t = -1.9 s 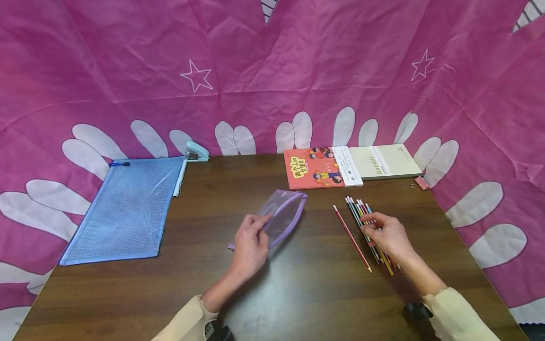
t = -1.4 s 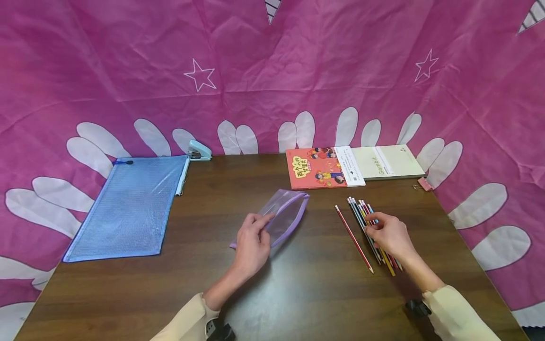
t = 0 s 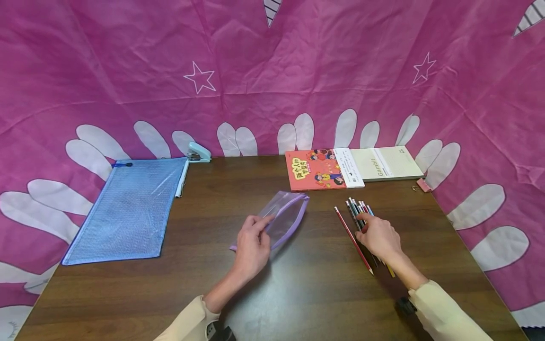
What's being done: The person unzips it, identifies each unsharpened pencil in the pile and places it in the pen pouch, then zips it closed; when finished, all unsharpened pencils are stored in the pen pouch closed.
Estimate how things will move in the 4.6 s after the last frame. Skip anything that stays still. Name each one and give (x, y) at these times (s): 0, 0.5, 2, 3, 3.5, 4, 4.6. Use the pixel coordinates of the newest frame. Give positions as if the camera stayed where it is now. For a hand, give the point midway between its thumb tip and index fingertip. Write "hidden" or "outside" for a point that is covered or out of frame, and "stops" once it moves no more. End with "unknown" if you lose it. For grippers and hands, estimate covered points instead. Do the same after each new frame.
black unsharpened pencil: (362, 233) (360, 234) (348, 231) (331, 216) (313, 210) (298, 214) (290, 221)
right hand: (355, 227) (354, 226) (345, 225) (330, 214) (314, 209) (298, 215) (290, 222)

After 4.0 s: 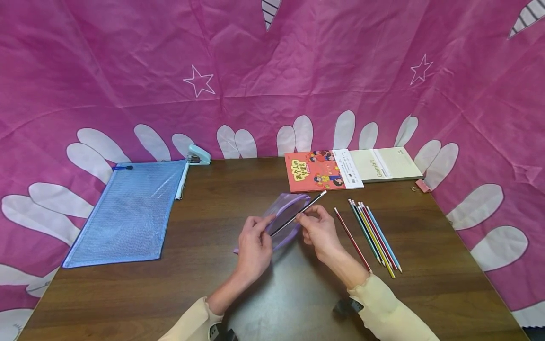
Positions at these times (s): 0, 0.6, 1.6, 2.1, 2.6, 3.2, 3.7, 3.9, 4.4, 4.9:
black unsharpened pencil: (297, 215) (289, 222) (284, 225) (276, 219) stops
right hand: (297, 216) (289, 223) (285, 225) (286, 225) (294, 227) (322, 228) (351, 220) (361, 216) (366, 219) (369, 227)

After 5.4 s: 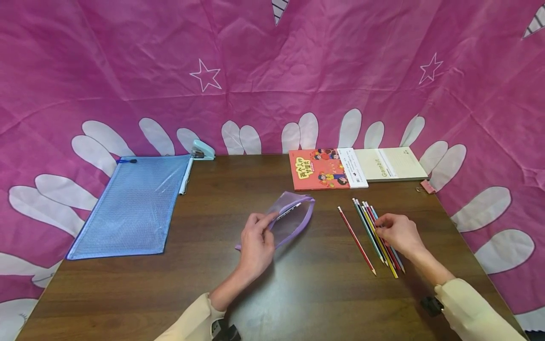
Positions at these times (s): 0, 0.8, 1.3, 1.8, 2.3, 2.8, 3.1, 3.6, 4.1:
yellow unsharpened pencil: (378, 241) (378, 241) (378, 241) (379, 241) (376, 238) (360, 236) (351, 232) (343, 225) (336, 214)
right hand: (374, 230) (372, 229) (370, 229) (369, 227) (366, 222) (356, 220) (350, 217) (345, 212) (342, 205)

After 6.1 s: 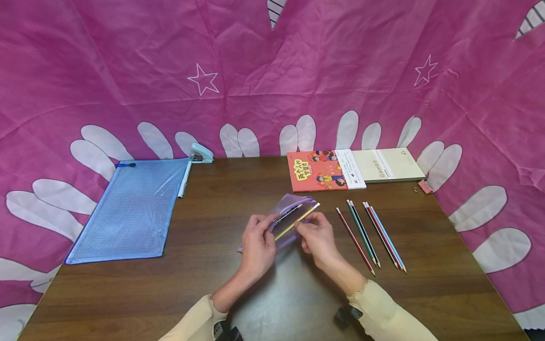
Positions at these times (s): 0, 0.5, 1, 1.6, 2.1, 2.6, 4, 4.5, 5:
yellow unsharpened pencil: (293, 224) (290, 225) (290, 225) (289, 225) (282, 224) stops
right hand: (297, 223) (292, 224) (292, 224) (290, 227) (293, 224) (302, 227) (363, 212) (373, 217) (378, 222)

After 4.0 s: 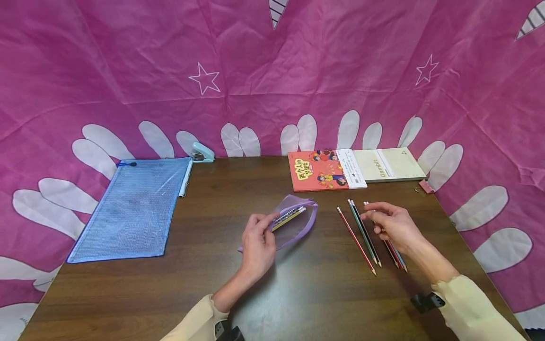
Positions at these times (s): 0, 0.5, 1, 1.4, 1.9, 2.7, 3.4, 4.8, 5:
right hand: (364, 211) (374, 217) (378, 222) (380, 223) (380, 225) (378, 224) (377, 223) (375, 221) (372, 220)

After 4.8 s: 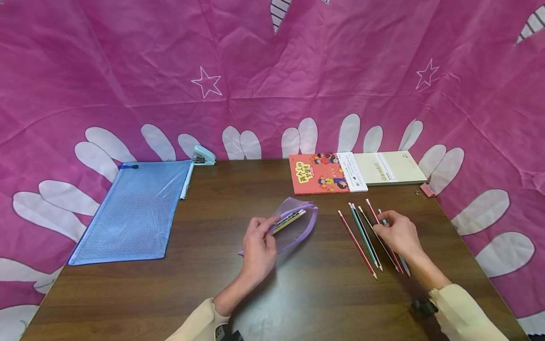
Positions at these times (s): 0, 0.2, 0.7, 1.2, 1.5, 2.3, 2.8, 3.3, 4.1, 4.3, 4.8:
pink unsharpened pencil: (384, 236) (381, 235) (371, 232) (360, 231) (352, 228) (338, 216) (329, 215) (318, 219) (307, 224) (304, 225) (299, 228)
right hand: (376, 224) (373, 223) (363, 219) (354, 217) (351, 216) (343, 210) (335, 210) (323, 215) (311, 221) (308, 223) (303, 226)

